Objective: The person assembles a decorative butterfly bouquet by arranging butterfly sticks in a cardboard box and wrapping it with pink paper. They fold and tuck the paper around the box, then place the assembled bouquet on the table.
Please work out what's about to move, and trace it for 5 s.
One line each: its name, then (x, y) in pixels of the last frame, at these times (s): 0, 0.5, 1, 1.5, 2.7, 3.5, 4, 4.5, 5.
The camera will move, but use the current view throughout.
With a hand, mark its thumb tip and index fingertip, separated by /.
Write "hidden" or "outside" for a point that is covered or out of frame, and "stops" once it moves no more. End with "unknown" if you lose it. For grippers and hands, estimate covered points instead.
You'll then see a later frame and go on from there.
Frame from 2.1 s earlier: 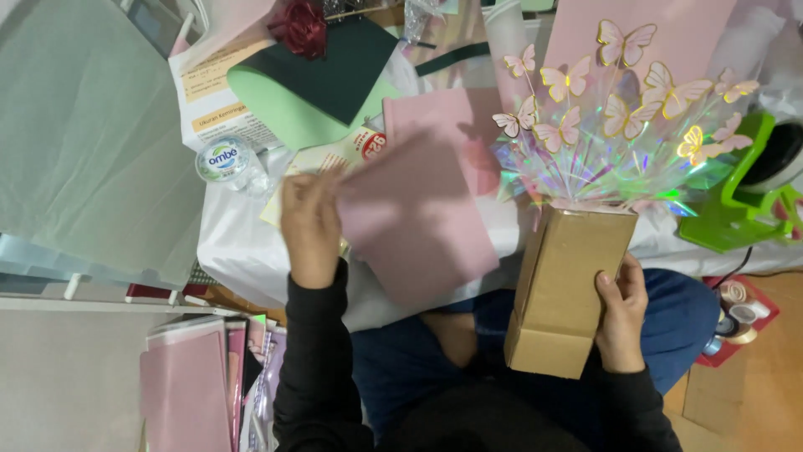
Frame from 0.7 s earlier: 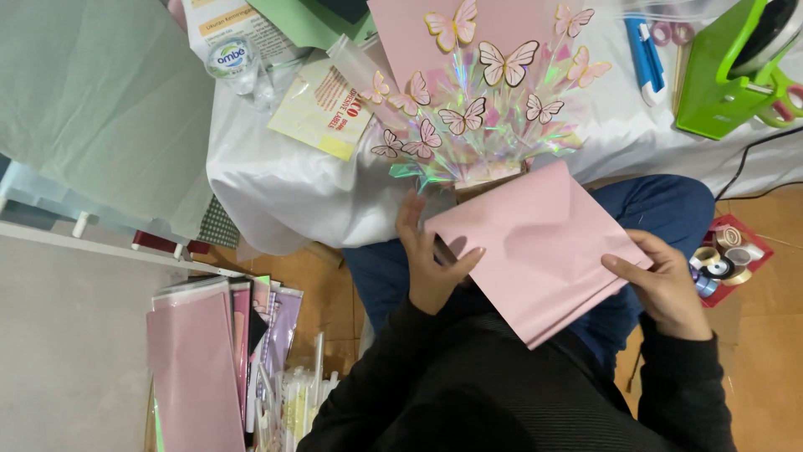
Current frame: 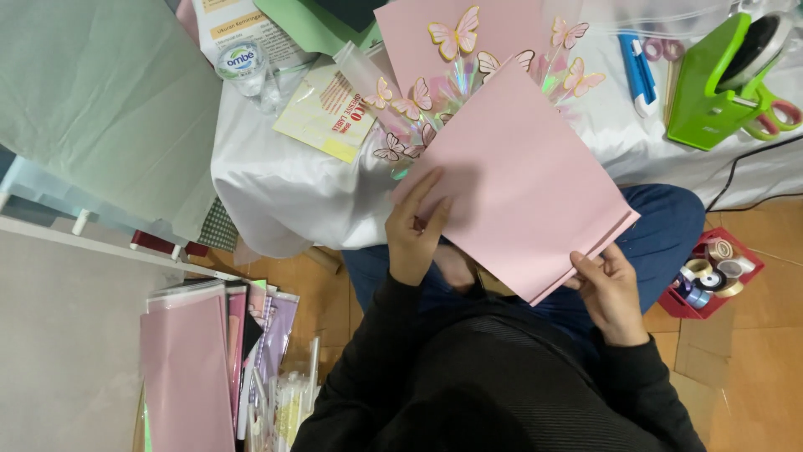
butterfly bouquet in cardboard box: (452, 94) (452, 94) (452, 94) (452, 94) (509, 159) (509, 155) (518, 139) (518, 143) (518, 150)
folded pink paper sheet: (517, 186) (534, 195) (567, 167) (631, 148) (646, 70) (651, 64) (651, 74) (656, 70) (670, 67)
left hand: (447, 202)/(439, 173) (495, 171)/(476, 94) (586, 129)/(499, 37) (672, 108)/outside (514, 213)/(476, 181) (500, 209)/(487, 185) (513, 197)/(497, 179) (516, 194)/(497, 182) (515, 198)/(492, 186)
right hand: (577, 257)/(581, 229) (605, 282)/(591, 270) (557, 279)/(588, 237) (570, 264)/(576, 234) (538, 179)/(544, 173) (564, 183)/(567, 175) (561, 190)/(572, 183) (557, 188)/(571, 178) (569, 184)/(587, 178)

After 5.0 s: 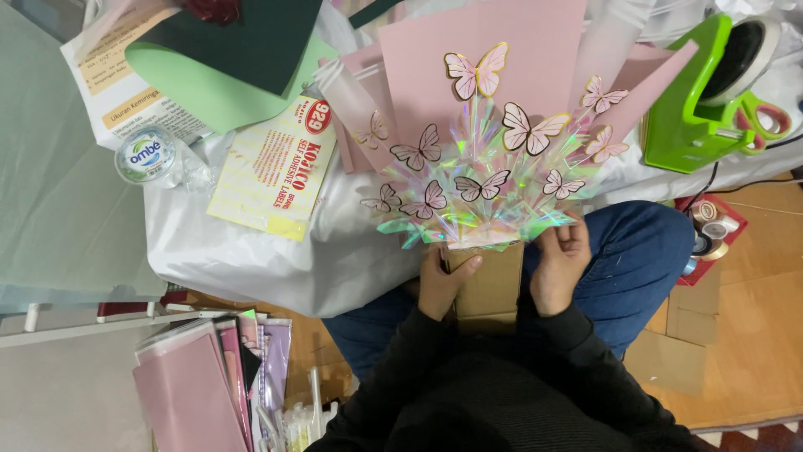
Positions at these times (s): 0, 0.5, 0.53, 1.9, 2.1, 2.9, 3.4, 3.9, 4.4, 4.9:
butterfly bouquet in cardboard box: (483, 213) (437, 121) (441, 101) outside outside outside outside stops
folded pink paper sheet: (642, 90) (649, 136) (651, 136) (572, 161) (550, 150) (519, 135) (476, 168) (374, 197) (299, 203) (329, 166)
left hand: (487, 257)/(463, 235) (415, 150)/(388, 138) (417, 133)/(392, 123) outside outside outside (442, 215)/(388, 142) (369, 234)/(360, 203) (304, 245)/(293, 222) (299, 184)/(284, 192)
right hand: (544, 223)/(563, 215) (656, 210)/(676, 195) (658, 213)/(676, 197) (581, 248)/(578, 226) (575, 234)/(575, 213) (574, 236)/(583, 212) (553, 242)/(544, 228) (474, 168)/(472, 139) (418, 161)/(420, 116) (440, 173)/(428, 123)

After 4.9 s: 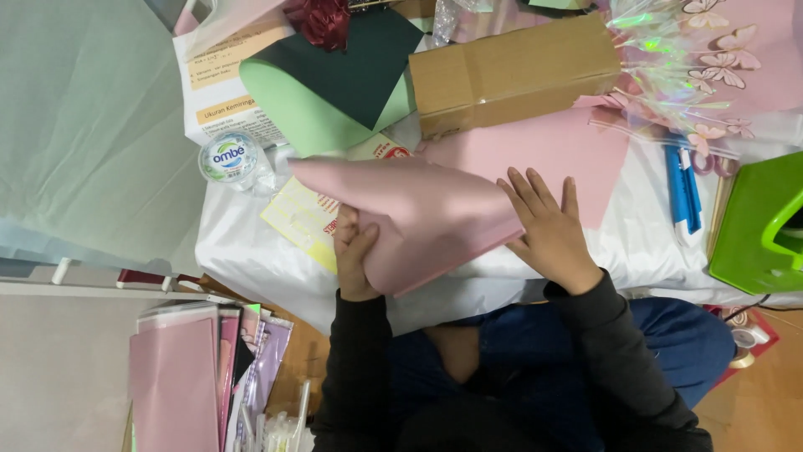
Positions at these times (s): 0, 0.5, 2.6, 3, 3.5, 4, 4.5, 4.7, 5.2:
folded pink paper sheet: (420, 216) (546, 84) (495, 111) (495, 111) (495, 111) (495, 111) (495, 111) (475, 209) (478, 229)
folded pink paper sheet: (540, 153) (540, 153) (687, 203) (526, 211) (518, 212) (539, 208) (577, 211) (555, 225) (636, 235)
left hand: (376, 218)/(358, 221) (465, 96)/(472, 85) (488, 210)/(497, 171) (472, 219)/(456, 185) (465, 231)/(455, 203) (482, 245)/(480, 219) (493, 306)/(459, 261) (474, 279)/(497, 284) (448, 303)/(448, 288)
right hand: (502, 231)/(502, 181) (491, 225)/(501, 188) (751, 206)/(757, 207) (599, 262)/(617, 212) (562, 297)/(550, 283) (589, 294)/(590, 284) (631, 294)/(641, 277) (618, 296)/(624, 291) (689, 308)/(717, 287)

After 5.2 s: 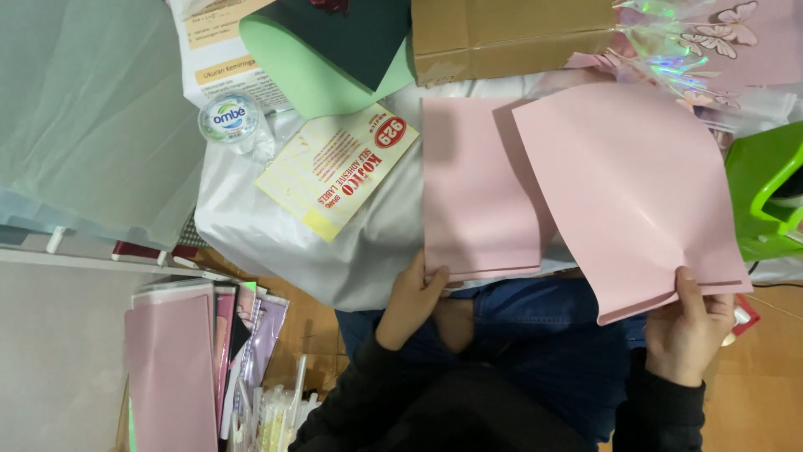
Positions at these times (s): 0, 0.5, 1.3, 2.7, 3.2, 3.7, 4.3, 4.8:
folded pink paper sheet: (481, 188) (466, 214) (337, 112) (363, 121) stops
folded pink paper sheet: (634, 201) (627, 181) (594, 180) (561, 185) (563, 174) (554, 179) (553, 159) (540, 167)
left hand: (447, 268)/(447, 254) (393, 275)/(405, 236) (328, 198)/(295, 175) (385, 204)/(346, 180) (557, 272)/(576, 251) (564, 279)/(584, 279) (555, 314)/(567, 280) (570, 211)/(557, 141)
right hand: (681, 271)/(710, 251) (676, 264)/(695, 252) (646, 257)/(666, 237) (602, 257)/(618, 240) (611, 265)/(620, 239) (596, 259)/(622, 230) (597, 250)/(588, 218) (577, 259)/(555, 239)

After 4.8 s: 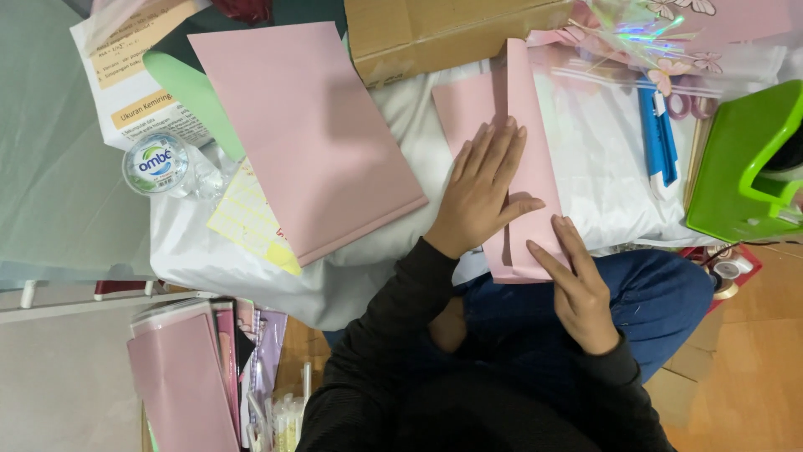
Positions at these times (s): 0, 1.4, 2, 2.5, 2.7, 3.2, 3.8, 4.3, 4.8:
folded pink paper sheet: (508, 163) (515, 169) (516, 161) (516, 165) (517, 165) (517, 167) (528, 162) (531, 157) (532, 165)
left hand: (546, 207)/(523, 132) (530, 184)/(496, 132) (530, 181)/(517, 133) (539, 193)/(520, 136) (537, 192)/(519, 137) (537, 192)/(517, 136) (545, 186)/(525, 131) (545, 184)/(526, 131) (547, 195)/(526, 131)
right hand: (558, 260)/(531, 242) (603, 250)/(565, 239) (555, 259)/(526, 253) (547, 264)/(523, 256) (572, 267)/(566, 240) (575, 261)/(601, 264) (561, 270)/(554, 265) (559, 265)/(553, 260) (554, 264)/(557, 276)

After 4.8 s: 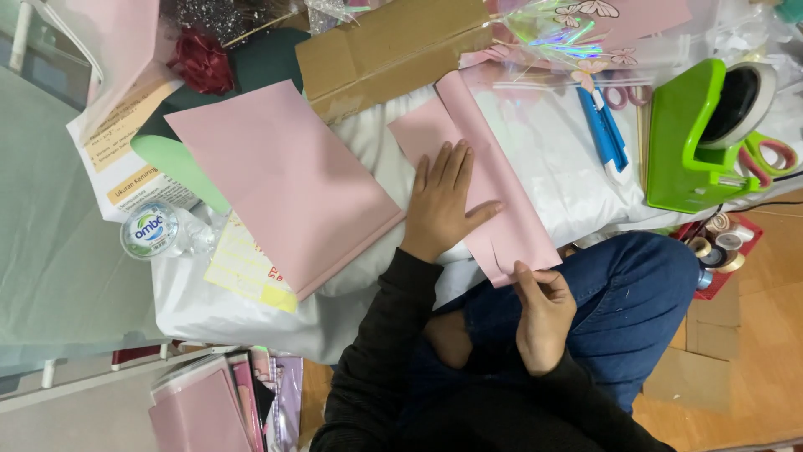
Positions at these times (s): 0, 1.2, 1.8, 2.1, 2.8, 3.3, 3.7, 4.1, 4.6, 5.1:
left hand: (502, 205)/(470, 151) (507, 193)/(449, 146) (529, 202)/(470, 137) (526, 199)/(470, 138) (521, 194)/(468, 140) (505, 206)/(504, 196) (491, 217)/(492, 209) (493, 220)/(493, 209) stops
right hand: (523, 267)/(528, 278) (559, 234)/(575, 198) (567, 225)/(595, 182) (528, 234)/(532, 187) (536, 245)/(528, 207) (536, 245)/(527, 207) (537, 244)/(531, 206) (542, 242)/(534, 209) (564, 235)/(568, 219) (536, 245)/(527, 228)

